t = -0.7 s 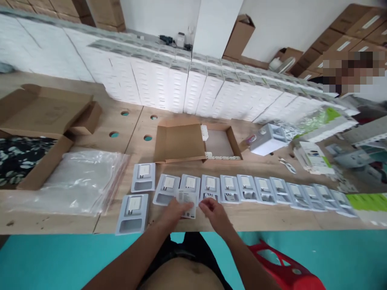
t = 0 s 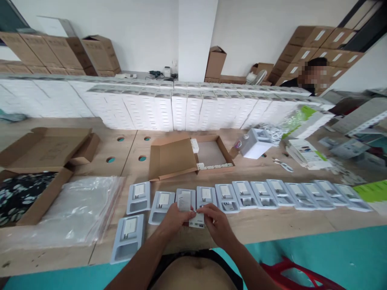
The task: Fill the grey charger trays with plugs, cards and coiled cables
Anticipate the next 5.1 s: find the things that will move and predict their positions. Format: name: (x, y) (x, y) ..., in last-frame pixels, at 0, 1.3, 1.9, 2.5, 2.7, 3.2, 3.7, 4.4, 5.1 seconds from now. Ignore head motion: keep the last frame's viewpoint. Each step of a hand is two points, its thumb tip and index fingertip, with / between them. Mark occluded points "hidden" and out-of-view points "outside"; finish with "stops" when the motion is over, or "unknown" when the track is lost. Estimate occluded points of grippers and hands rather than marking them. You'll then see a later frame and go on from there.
stack of white cards: (184, 201) (159, 223) (166, 222) (168, 214) (168, 214) (169, 216) (119, 247) (145, 249) (161, 270)
folded white card: (197, 219) (185, 213) stops
folded white card: hidden hidden hidden (178, 224) (180, 225) (181, 228) (162, 217) stops
left hand: (195, 212)/(193, 209) (162, 218)/(167, 218) (171, 218)/(171, 217) (175, 217)/(176, 214) (178, 219)/(179, 213) (179, 219)/(177, 217) (124, 240)/(131, 238) (146, 246)/(152, 237) (174, 279)/(174, 270)
right hand: (205, 214)/(198, 210) (187, 211)/(185, 211) (182, 214)/(182, 216) (183, 222)/(179, 219) (189, 223)/(181, 221) (182, 223)/(183, 227) (163, 216)/(164, 215) (151, 249)/(158, 247) (186, 272)/(178, 272)

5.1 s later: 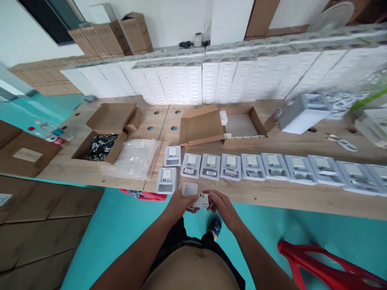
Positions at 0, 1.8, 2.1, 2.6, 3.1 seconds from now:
stack of white cards: (190, 192) (162, 161) (165, 163) (154, 164) (148, 176)
folded white card: (201, 201) hidden (168, 161) stops
folded white card: hidden hidden (167, 169) (158, 174) (163, 187)
left hand: (199, 197)/(198, 195) (165, 164)/(167, 164) (168, 163)/(173, 165) (156, 171)/(161, 169) (152, 178)/(151, 182)
right hand: (208, 196)/(202, 196) (170, 167)/(172, 166) (171, 168)/(170, 164) (159, 168)/(160, 173) (167, 185)/(167, 186)

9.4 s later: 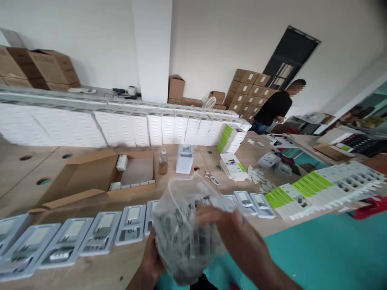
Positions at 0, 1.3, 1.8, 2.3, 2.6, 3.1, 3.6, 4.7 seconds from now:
coiled white cable: hidden hidden hidden hidden (215, 173) (231, 176) (225, 194) (218, 209)

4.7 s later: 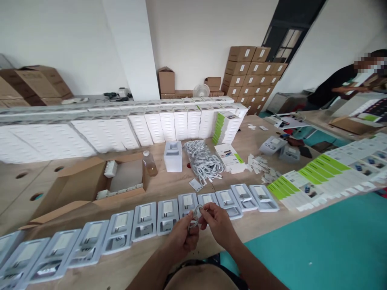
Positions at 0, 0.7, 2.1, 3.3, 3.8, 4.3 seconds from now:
coiled white cable: (195, 217) (192, 215) (194, 223) (291, 209) (272, 203) (265, 201)
left hand: (193, 210)/(198, 224) (194, 217)/(191, 217) (195, 234)/(193, 243) (263, 208)/(263, 198) (272, 208)/(276, 204) (272, 213)/(272, 205)
right hand: (201, 208)/(201, 213) (205, 216)/(206, 198) (202, 228)/(202, 217) (304, 202)/(301, 204) (288, 198)/(284, 197) (274, 199)/(271, 201)

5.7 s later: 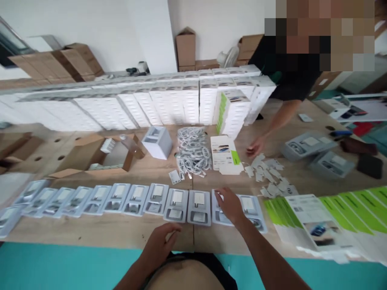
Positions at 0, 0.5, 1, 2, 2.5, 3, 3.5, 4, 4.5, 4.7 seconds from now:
coiled white cable: hidden (196, 168) (164, 195) (159, 203) (159, 203) (160, 202) (161, 206) (201, 218) (221, 216) (220, 217)
left hand: (177, 232)/(182, 231) (128, 229)/(135, 228) (160, 199)/(161, 202) (156, 214)/(157, 212) (152, 209)/(158, 207) (156, 206)/(156, 210) (154, 206)/(158, 212) (164, 229)/(173, 218) (155, 225)/(162, 220) (154, 228)/(160, 223)
right hand: (217, 192)/(215, 191) (197, 167)/(197, 170) (172, 192)/(171, 194) (160, 203)/(164, 202) (164, 200)/(163, 200) (163, 200)/(164, 203) (164, 205)/(168, 200) (204, 216)/(202, 214) (229, 220)/(226, 217) (227, 228)/(220, 217)

